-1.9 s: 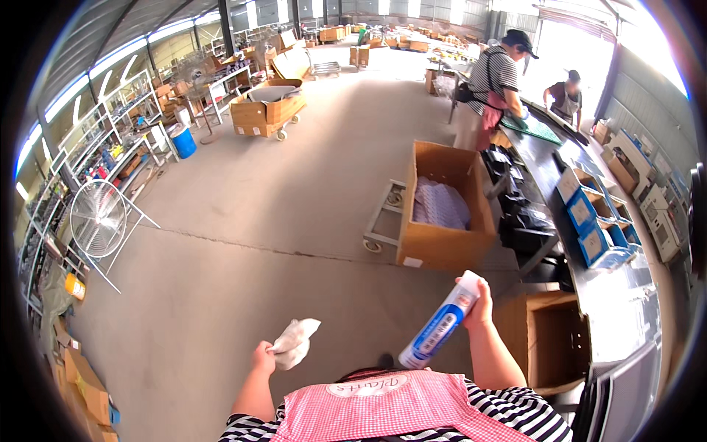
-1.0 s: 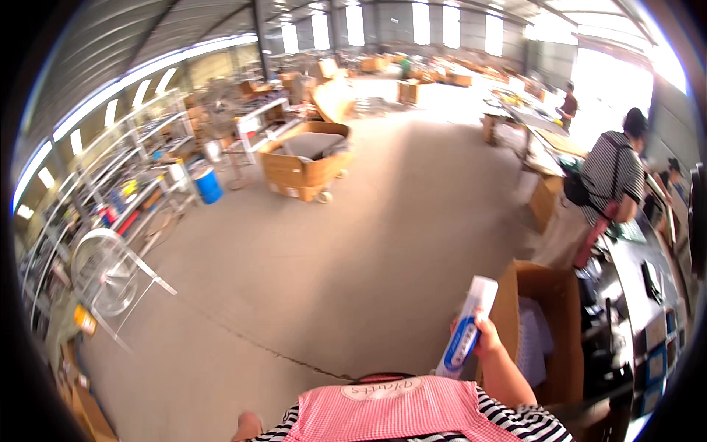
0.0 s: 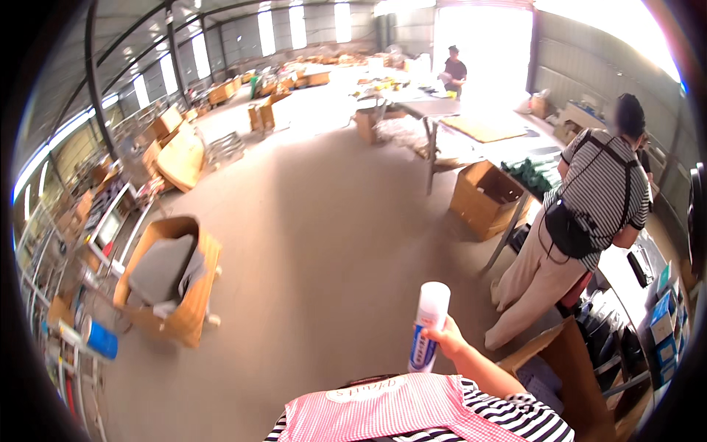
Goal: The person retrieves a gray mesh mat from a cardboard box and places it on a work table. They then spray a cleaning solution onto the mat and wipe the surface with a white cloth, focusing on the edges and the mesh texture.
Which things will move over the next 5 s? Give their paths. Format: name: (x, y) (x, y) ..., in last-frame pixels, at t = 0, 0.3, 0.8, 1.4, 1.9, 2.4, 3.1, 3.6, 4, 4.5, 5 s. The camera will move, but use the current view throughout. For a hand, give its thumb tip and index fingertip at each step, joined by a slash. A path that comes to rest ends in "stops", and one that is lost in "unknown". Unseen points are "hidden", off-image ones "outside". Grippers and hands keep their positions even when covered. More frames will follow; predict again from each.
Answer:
white and blue spray can: (428, 331) (448, 282) (418, 187) (422, 150) (423, 123) (422, 119) (428, 111) (416, 109) stops
white plastic spray can cap: (434, 296) (461, 255) (419, 175) (428, 145) (426, 121) (427, 118) (437, 110) (424, 108) (421, 109) stops
white cloth: (270, 352) (270, 288) (313, 244) (349, 161) (390, 104) (411, 95) (416, 92) stops
gray mesh mat: (429, 107) (429, 107) (429, 107) (429, 107) (429, 107) (429, 107) (443, 130) (446, 140) (445, 144) (436, 146) (439, 138)
left hand: (265, 437)/(266, 434) (278, 298)/(279, 297) (301, 255)/(301, 256) (335, 163)/(336, 165) (377, 106)/(383, 104) (404, 93)/(409, 92) (408, 107)/(408, 108) (422, 106)/(417, 108) (420, 104)/(416, 105) (409, 103)/(406, 103) (414, 98)/(419, 98)
right hand: (422, 331)/(423, 312) (444, 282)/(457, 269) (410, 187)/(419, 179) (415, 148)/(426, 147) (418, 123)/(426, 123) (416, 118)/(427, 119) (423, 109)/(432, 113) (413, 107)/(419, 112) (411, 108)/(417, 113) (407, 110)/(413, 115) (407, 105)/(417, 110)

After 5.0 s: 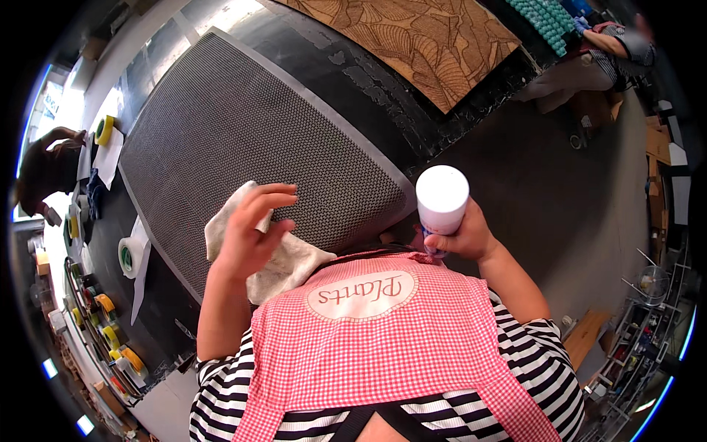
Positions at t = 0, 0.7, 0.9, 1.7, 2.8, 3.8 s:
white and blue spray can: (439, 218) (427, 220) (433, 203) (420, 190) (489, 211) (454, 212)
white plastic spray can cap: (442, 193) (258, 183) (252, 200) (372, 252) (258, 239) (248, 254)
left hand: (285, 232)/(284, 200) (255, 165)/(262, 164) (232, 172)/(253, 173) (396, 252)/(406, 201) (244, 219)/(247, 202) (225, 243)/(229, 229)
right hand: (426, 245)/(429, 192) (398, 228)/(406, 196) (422, 219)/(440, 184) (418, 179)/(446, 102) (522, 147)/(567, 95) (432, 192)/(427, 123)

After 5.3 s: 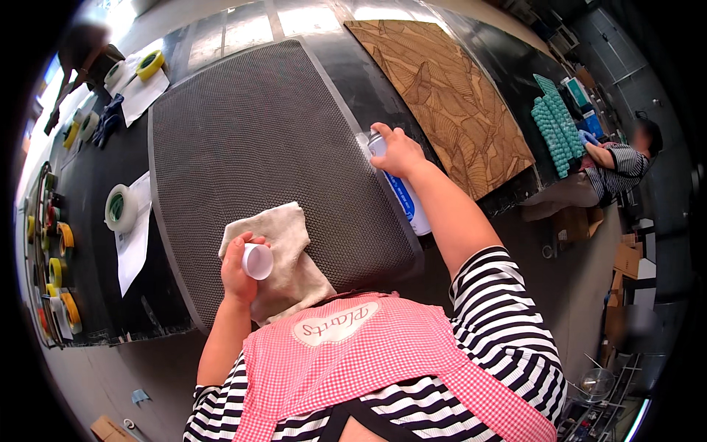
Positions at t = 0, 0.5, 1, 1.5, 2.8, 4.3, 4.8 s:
white and blue spray can: (399, 185) (441, 283) (429, 265) (462, 286) (175, 339) (97, 301) (86, 294)
white plastic spray can cap: (257, 261) (254, 261) (252, 255) (258, 265) (199, 380) (70, 304) (70, 298)
left hand: (237, 239)/(251, 233) (234, 241)/(249, 235) (235, 234)/(251, 230) (228, 246)/(253, 234) (183, 391)/(194, 373) (77, 302)/(59, 286) (79, 297)/(58, 278)
right hand: (378, 163)/(378, 129) (421, 266)/(423, 231) (416, 248)/(422, 212) (461, 283)/(512, 257) (170, 370)/(141, 324) (89, 318)/(80, 285) (107, 333)/(85, 281)

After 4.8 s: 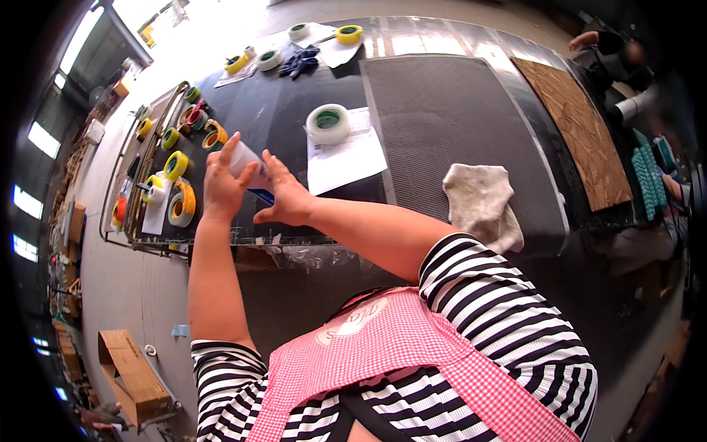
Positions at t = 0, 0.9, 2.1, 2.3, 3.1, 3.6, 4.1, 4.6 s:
white cloth: (482, 207) (466, 212) (447, 190) (453, 191) (502, 171) (507, 222) (536, 301) (575, 297)
left hand: (255, 164)/(238, 133) (434, 252)/(436, 245) (414, 179)/(409, 172) (426, 188)/(419, 188) (496, 193)/(487, 185) (510, 216)/(511, 209) (488, 223)/(491, 220) (492, 221)/(495, 216)
right hand: (263, 217)/(271, 155) (509, 239)/(505, 238) (522, 255)/(517, 253) (524, 236)/(519, 233) (507, 210)/(520, 173) (514, 226)/(523, 192) (549, 299)/(550, 286) (582, 295)/(582, 293)

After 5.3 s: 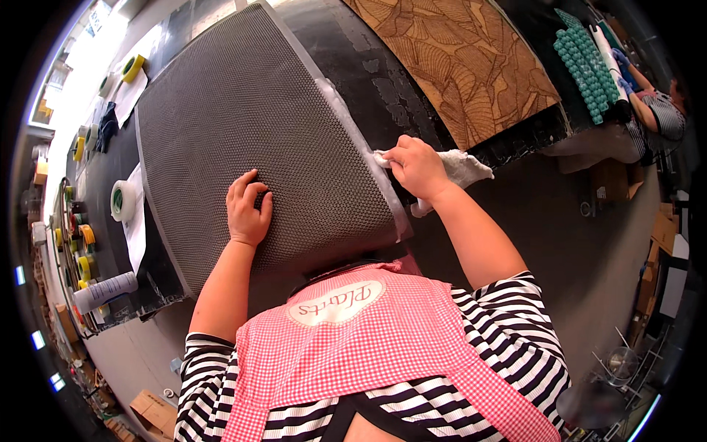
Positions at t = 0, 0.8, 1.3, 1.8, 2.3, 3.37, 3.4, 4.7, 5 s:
white cloth: (447, 172) (401, 101) (407, 116) (400, 109) (401, 120) (395, 130) (394, 126) (375, 101) (412, 152)
left hand: (269, 196)/(264, 191) (270, 198)/(265, 191) (325, 181)/(331, 156) (355, 186)/(357, 154) (353, 186)/(355, 153) (353, 185)/(355, 153) (354, 186)/(357, 153) (352, 188)/(354, 155) (350, 187)/(351, 156)
right hand: (391, 162)/(388, 161) (328, 82)/(331, 82) (337, 96)/(340, 97) (335, 87)/(340, 86) (339, 92)/(346, 89) (340, 95)/(348, 94) (339, 89)/(346, 89) (317, 71)/(324, 68) (367, 152)/(371, 146)

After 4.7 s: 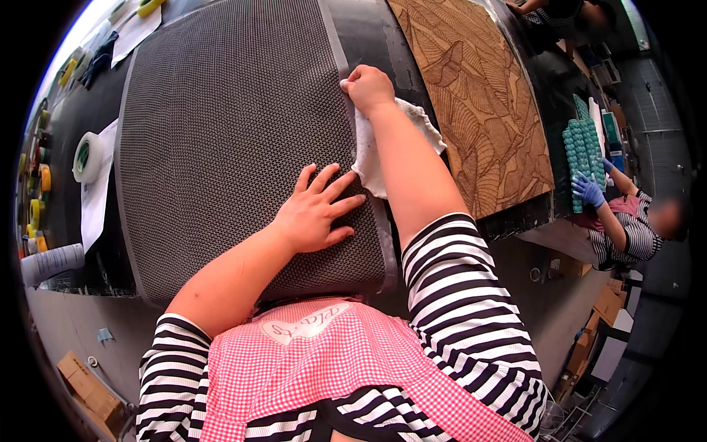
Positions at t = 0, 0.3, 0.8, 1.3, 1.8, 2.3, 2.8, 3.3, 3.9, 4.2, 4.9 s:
white cloth: (392, 141) (417, 208) (406, 198) (418, 226) (424, 252) (422, 246) (425, 256) (427, 233) (428, 259) (419, 284) (406, 276)
left hand: (351, 231)/(362, 197) (349, 229)/(359, 197) (347, 228)/(358, 198) (348, 227)/(359, 196) (345, 225)/(357, 198) (358, 243)/(371, 223) stops
right hand: (345, 88)/(352, 87) (373, 195)/(378, 190) (365, 162)/(371, 158) (371, 196)/(375, 192) (381, 222)/(386, 219) (378, 202)/(384, 202) (381, 221)/(388, 220) (383, 207)/(389, 207) (388, 234)/(393, 231) (412, 252)/(416, 248) (387, 245)/(393, 244)

